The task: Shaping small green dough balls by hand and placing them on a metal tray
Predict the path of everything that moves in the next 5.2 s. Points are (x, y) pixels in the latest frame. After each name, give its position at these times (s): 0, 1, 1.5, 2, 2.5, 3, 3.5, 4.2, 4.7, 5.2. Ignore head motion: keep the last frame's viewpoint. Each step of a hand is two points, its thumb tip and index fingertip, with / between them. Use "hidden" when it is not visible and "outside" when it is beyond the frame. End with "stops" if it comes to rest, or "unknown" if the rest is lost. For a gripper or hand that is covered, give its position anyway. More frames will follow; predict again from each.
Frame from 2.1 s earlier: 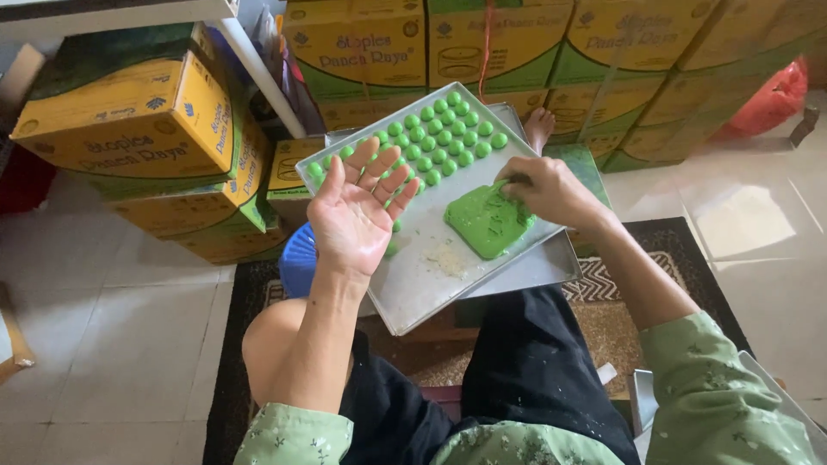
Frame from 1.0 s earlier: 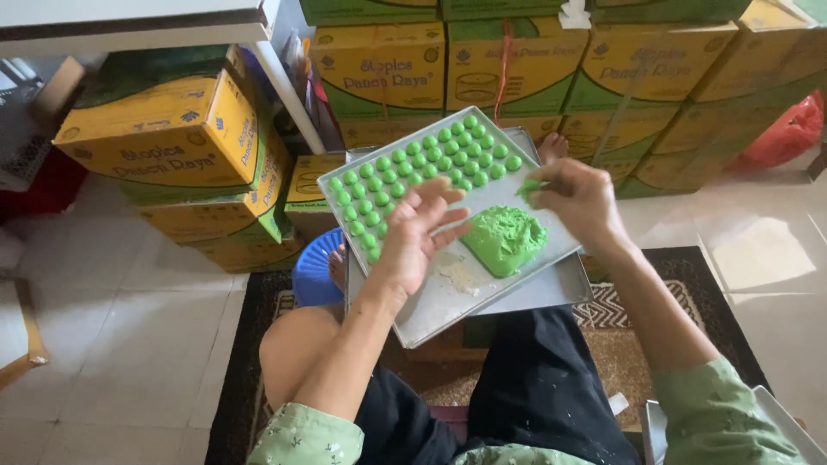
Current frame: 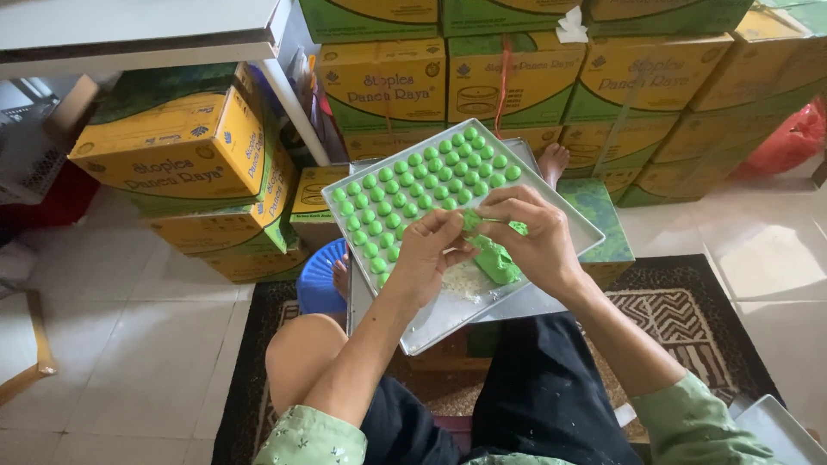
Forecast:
small green dough ball: (470, 221) (466, 229) (465, 237) (472, 239) (457, 231) (455, 233) hidden hidden (416, 250) (417, 251)
left hand: (458, 219)/(463, 217) (457, 220)/(469, 212) (452, 214)/(476, 220) (468, 227)/(481, 236) (448, 211)/(463, 214) (448, 218)/(455, 198) (396, 199)/(442, 178) (372, 189)/(429, 166) (355, 190)/(413, 165) (378, 194)/(437, 176)
right hand: (475, 228)/(476, 213) (464, 242)/(467, 195) (468, 244)/(463, 222) (473, 240)/(467, 228) (505, 231)/(500, 229) (494, 225)/(496, 185) (439, 336)/(403, 261) (443, 302)/(418, 235) (443, 325)/(412, 258) (435, 334)/(400, 271)

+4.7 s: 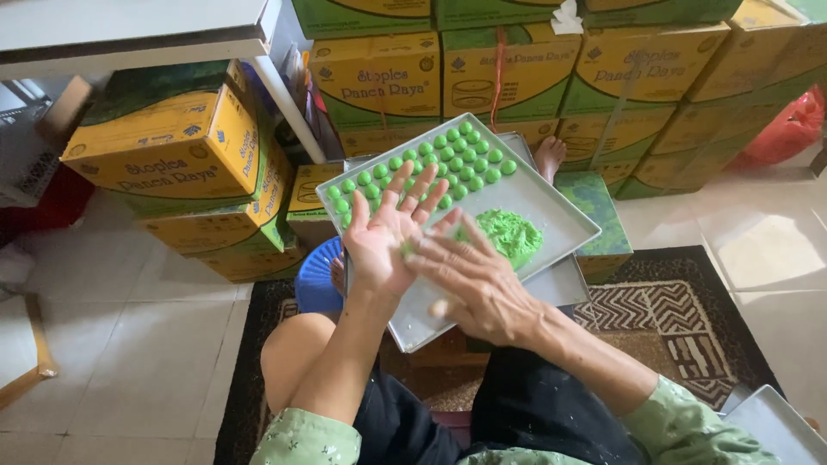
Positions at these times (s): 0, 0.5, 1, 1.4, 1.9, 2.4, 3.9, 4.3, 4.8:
small green dough ball: (410, 248) (411, 249) (412, 250) (417, 257) (413, 258) (449, 225) hidden (417, 251) (456, 220)
left hand: (348, 188)/(407, 162) (372, 192)/(431, 173) (359, 194)/(422, 172) (364, 195)/(425, 174) (367, 195)/(422, 181) (438, 206)/(459, 203) (380, 199)/(436, 184) (376, 199)/(435, 181) (441, 212)/(458, 209)
right hand: (437, 324)/(406, 256) (428, 333)/(393, 269) (425, 301)/(406, 239) (438, 301)/(415, 251) (440, 295)/(413, 258) (441, 241)/(448, 202) (431, 304)/(404, 261) (426, 285)/(405, 243) (443, 236)/(447, 204)

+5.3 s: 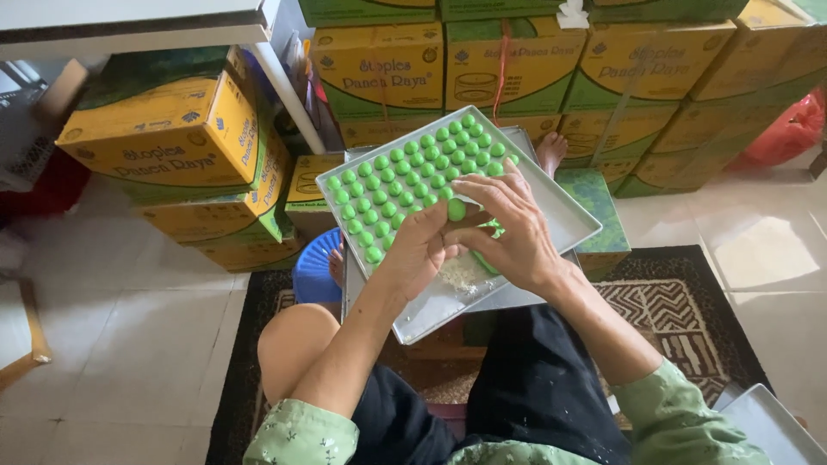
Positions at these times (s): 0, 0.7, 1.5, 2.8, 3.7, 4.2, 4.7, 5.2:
small green dough ball: (455, 209) (437, 220) (414, 249) stops
left hand: (444, 191)/(461, 212) (324, 167)/(355, 150) (333, 171)/(363, 155) (363, 169)/(384, 154) (372, 171)/(389, 158) (381, 175)/(397, 163) (387, 176)/(400, 163) (389, 178)/(401, 165)
right hand: (443, 238)/(453, 185) (438, 235)/(434, 211) (434, 250)/(412, 248) (465, 291)/(452, 294) (462, 264)/(450, 268) (493, 234)/(498, 219) (516, 240)/(509, 217) (516, 230)/(515, 215)

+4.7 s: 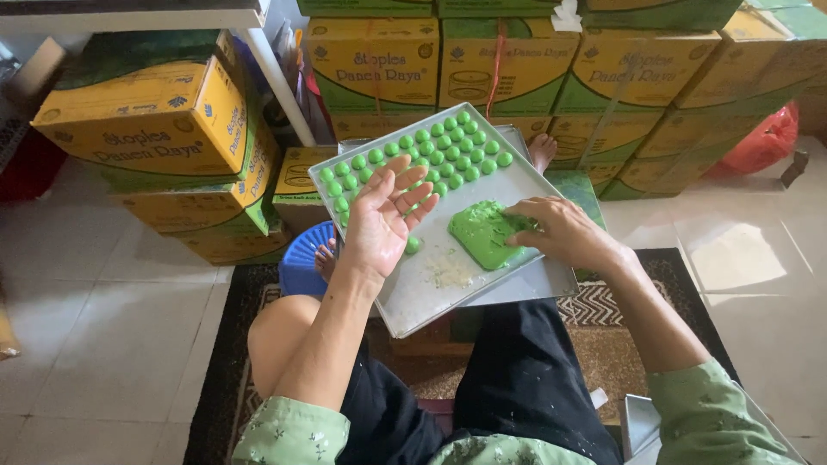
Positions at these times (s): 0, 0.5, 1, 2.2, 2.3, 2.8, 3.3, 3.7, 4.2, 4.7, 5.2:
small green dough ball: hidden hidden (526, 218) (488, 212) (486, 213) (477, 207) (484, 209) (488, 196) (478, 201) stops
left hand: (389, 171)/(401, 158) (391, 173)/(403, 161) (391, 174)/(402, 160) (471, 206)/(476, 201) (478, 218)/(474, 204) (465, 213)/(471, 193) (472, 209)/(479, 193) (472, 190)/(478, 190) (465, 193)/(479, 192) (467, 196)/(477, 196) (472, 196)/(486, 189)
right hand: (514, 238)/(507, 216) (514, 229)/(513, 213) (525, 229)/(518, 217) (499, 227)/(477, 192) (487, 231)/(466, 197) (493, 209)/(484, 198) (490, 211)/(484, 195) (491, 208)/(489, 179) (481, 211)/(473, 188) (480, 207)/(477, 188) (480, 209)/(475, 181)

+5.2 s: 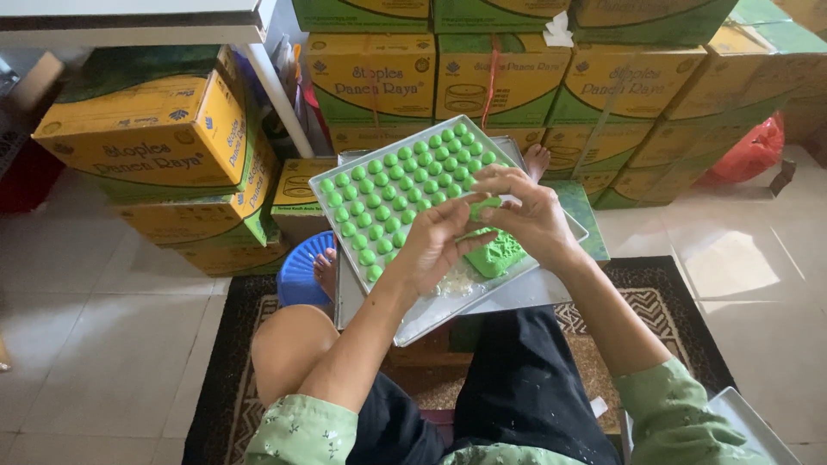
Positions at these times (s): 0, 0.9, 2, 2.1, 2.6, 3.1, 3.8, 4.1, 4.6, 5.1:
small green dough ball: (481, 208) (487, 217) (458, 216) (458, 213) (467, 218) (475, 215) (473, 218) (467, 218) (461, 215) (450, 219)
left hand: (469, 202)/(482, 195) (476, 216)/(486, 219) (453, 202)/(466, 198) (451, 199)/(464, 198) (457, 201)/(474, 202) (469, 209)/(480, 197) (467, 206)/(480, 196) (461, 205)/(466, 204) (450, 204)/(459, 191) (395, 183)/(449, 166)
right hand: (477, 215)/(472, 188) (479, 226)/(475, 212) (494, 228)/(494, 209) (502, 214)/(495, 208) (470, 222)/(469, 207) (474, 213)/(473, 203) (504, 191)/(500, 196) (488, 230)/(491, 226) (477, 217)/(477, 186) (448, 301)/(411, 234)

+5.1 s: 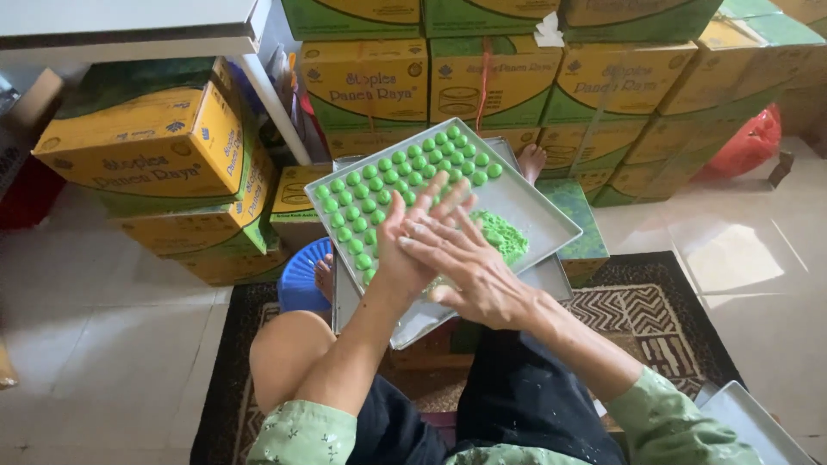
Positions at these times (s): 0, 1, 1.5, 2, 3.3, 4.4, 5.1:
small green dough ball: (442, 224) (417, 235) (417, 240) (418, 245) (434, 238) (433, 236) (440, 237)
left hand: (386, 190)/(439, 171) (355, 188)/(416, 162) (369, 185)/(428, 168) (368, 187)/(426, 172) (395, 191)/(446, 181) (385, 186)/(448, 172) (369, 172)/(389, 160)
right hand: (438, 306)/(401, 241) (434, 290)/(415, 221) (436, 311)/(398, 253) (442, 284)/(412, 234) (427, 256)/(425, 224) (425, 255)/(421, 217) (428, 251)/(432, 224)

